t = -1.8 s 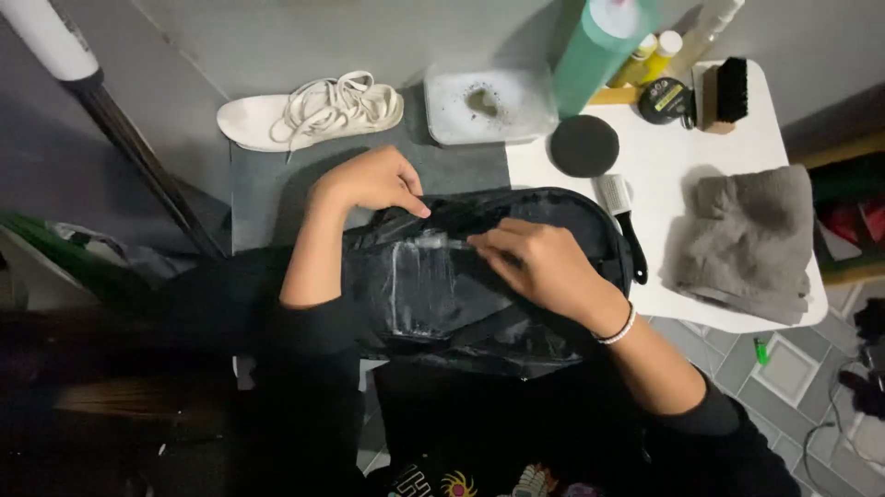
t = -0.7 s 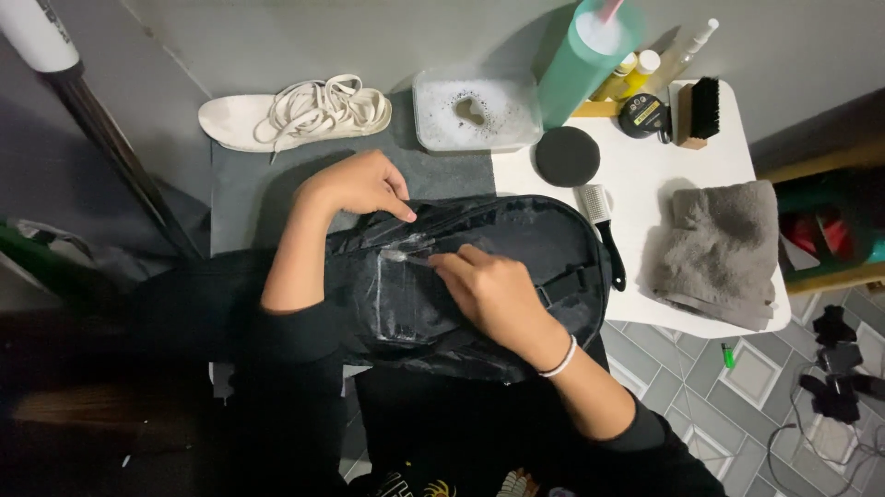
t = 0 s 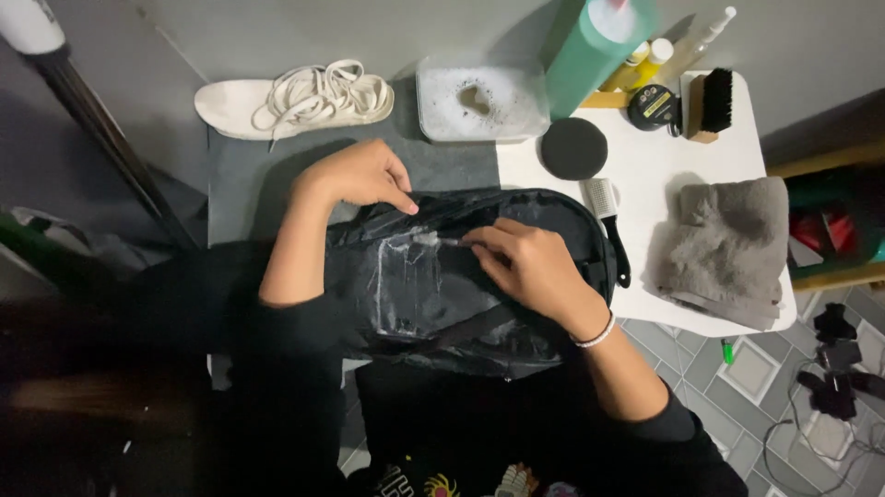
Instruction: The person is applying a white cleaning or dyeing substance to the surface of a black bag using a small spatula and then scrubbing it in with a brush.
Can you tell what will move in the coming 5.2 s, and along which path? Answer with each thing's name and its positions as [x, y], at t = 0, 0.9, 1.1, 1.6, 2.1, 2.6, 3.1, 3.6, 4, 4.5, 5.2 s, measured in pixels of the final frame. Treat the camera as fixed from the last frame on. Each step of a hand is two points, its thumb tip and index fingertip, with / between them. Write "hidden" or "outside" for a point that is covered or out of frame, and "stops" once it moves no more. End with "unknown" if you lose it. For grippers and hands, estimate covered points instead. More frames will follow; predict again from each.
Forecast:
small toothbrush with white bristles: [448, 242] [448, 241] [449, 236] [448, 235] [446, 300] [438, 271] [426, 243] [416, 247] [408, 313] [406, 314] [428, 304]
right hand: [479, 248]/[468, 243] [476, 238]/[465, 240] [479, 236]/[467, 241] [478, 235]/[473, 245] [485, 297]/[478, 309] [474, 281]/[469, 287] [457, 249]/[455, 261] [445, 251]/[448, 257] [442, 305]/[445, 316] [439, 302]/[445, 318] [464, 306]/[457, 313]

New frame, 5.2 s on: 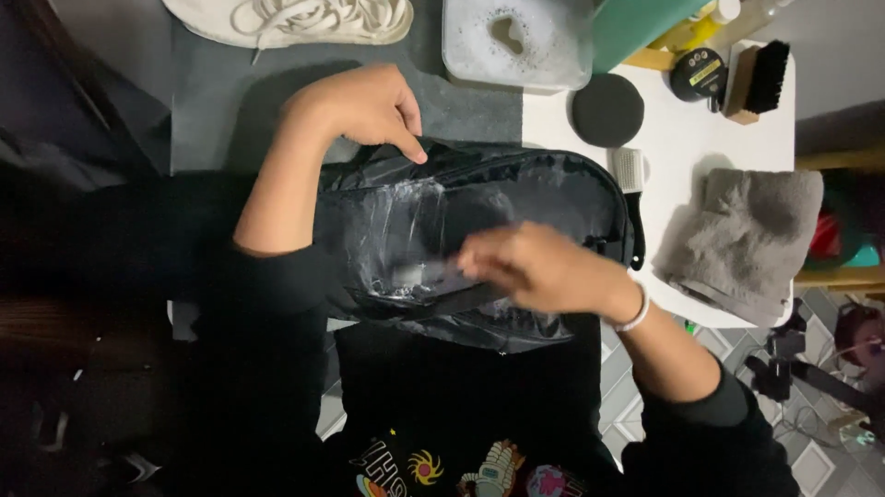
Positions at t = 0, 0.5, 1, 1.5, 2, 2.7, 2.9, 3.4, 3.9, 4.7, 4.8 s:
small toothbrush with white bristles: [433, 269] [437, 267] [457, 194] [450, 296] [468, 193] [407, 242] [407, 283] [424, 217] [453, 195] [463, 194] [457, 217]
right hand: [474, 276]/[465, 283] [488, 271]/[480, 283] [489, 208]/[483, 202] [489, 302]/[488, 309] [496, 208]/[503, 208] [462, 258]/[436, 250] [447, 290]/[436, 292] [482, 236]/[455, 229] [485, 206]/[487, 211] [490, 205]/[491, 206] [491, 231]/[482, 232]

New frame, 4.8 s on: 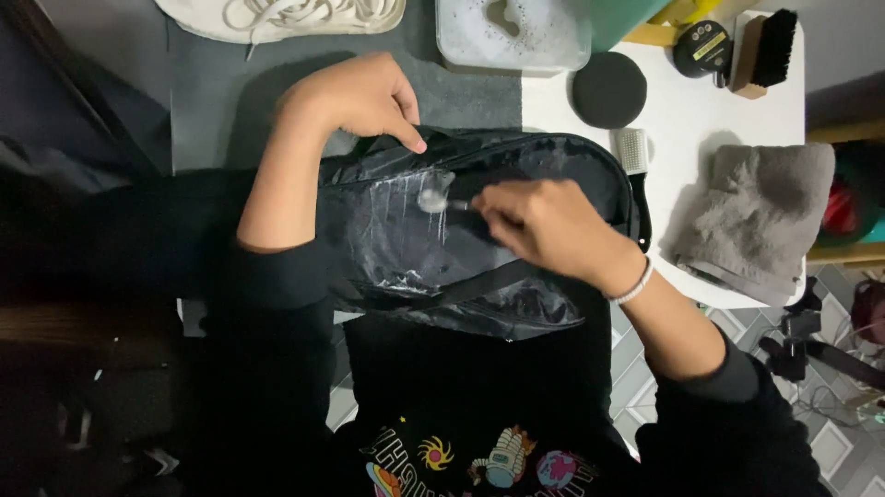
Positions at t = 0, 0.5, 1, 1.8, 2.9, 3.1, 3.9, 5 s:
small toothbrush with white bristles: [458, 204] [469, 184] [466, 226] [451, 185] [409, 195] [449, 188] [449, 268] [418, 187]
right hand: [492, 217]/[483, 218] [498, 195]/[508, 201] [496, 236]/[492, 238] [483, 200]/[485, 202] [437, 207]/[442, 203] [477, 200]/[470, 192] [477, 277]/[482, 285] [448, 191]/[453, 196]

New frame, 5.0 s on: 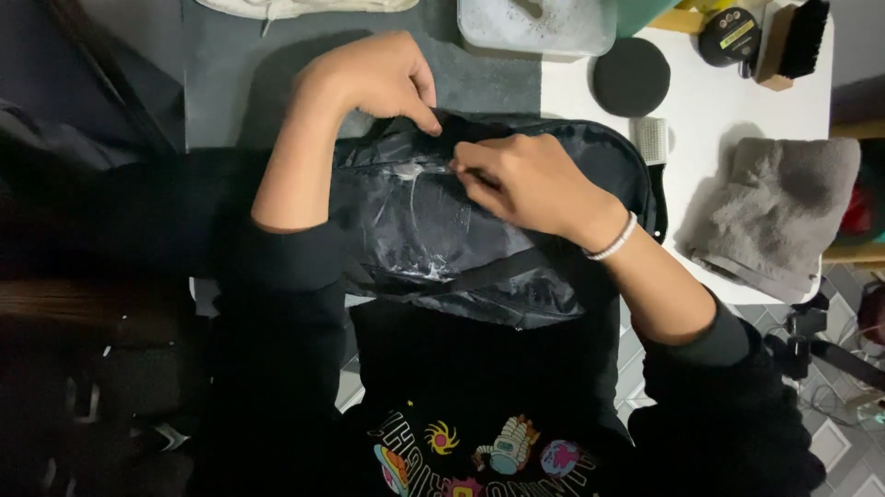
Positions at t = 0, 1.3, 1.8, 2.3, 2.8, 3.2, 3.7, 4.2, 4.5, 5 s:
small toothbrush with white bristles: [434, 170] [437, 171] [455, 269] [467, 175] [476, 277] [491, 161] [473, 262] [477, 278] [481, 176] [441, 271]
right hand: [464, 175]/[470, 180] [469, 182]/[469, 180] [487, 273]/[498, 281] [502, 190]/[502, 193] [503, 285]/[511, 290] [519, 165]/[546, 184] [503, 271]/[516, 281] [510, 286]/[509, 293] [511, 194]/[521, 194] [473, 279]/[489, 288]

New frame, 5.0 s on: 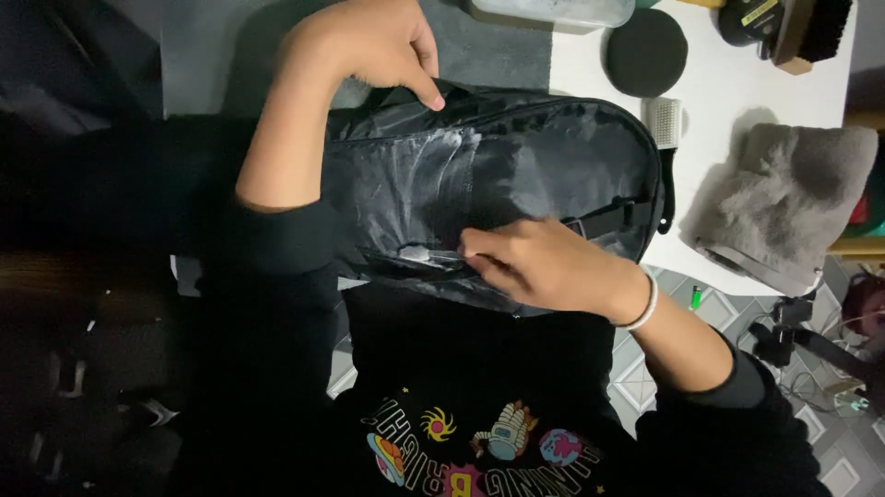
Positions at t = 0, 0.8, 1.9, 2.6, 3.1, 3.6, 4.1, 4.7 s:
small toothbrush with white bristles: [440, 254] [417, 241] [421, 239] [429, 162] [443, 242] [456, 189] [466, 248] [475, 203]
right hand: [473, 263]/[490, 273] [452, 238]/[461, 250] [457, 245]/[465, 251] [470, 178]/[467, 182] [482, 245]/[490, 258] [490, 197]/[488, 205] [505, 253]/[499, 260] [509, 214]/[506, 222]

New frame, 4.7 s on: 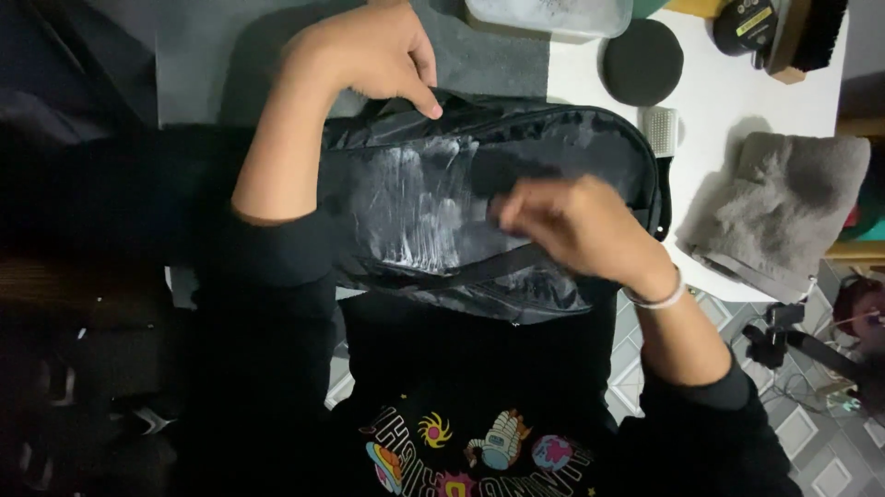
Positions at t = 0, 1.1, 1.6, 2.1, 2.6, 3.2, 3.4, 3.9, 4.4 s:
small toothbrush with white bristles: [474, 211] [498, 149] [484, 159] [461, 166] [440, 164] [416, 177] [409, 192] [425, 191] [439, 186]
right hand: [508, 223]/[505, 231] [527, 166]/[528, 165] [517, 174]/[515, 177] [492, 174]/[489, 186] [466, 172]/[469, 183] [449, 187]/[448, 198] [445, 199]/[440, 207] [459, 196]/[459, 212] [469, 196]/[474, 204]

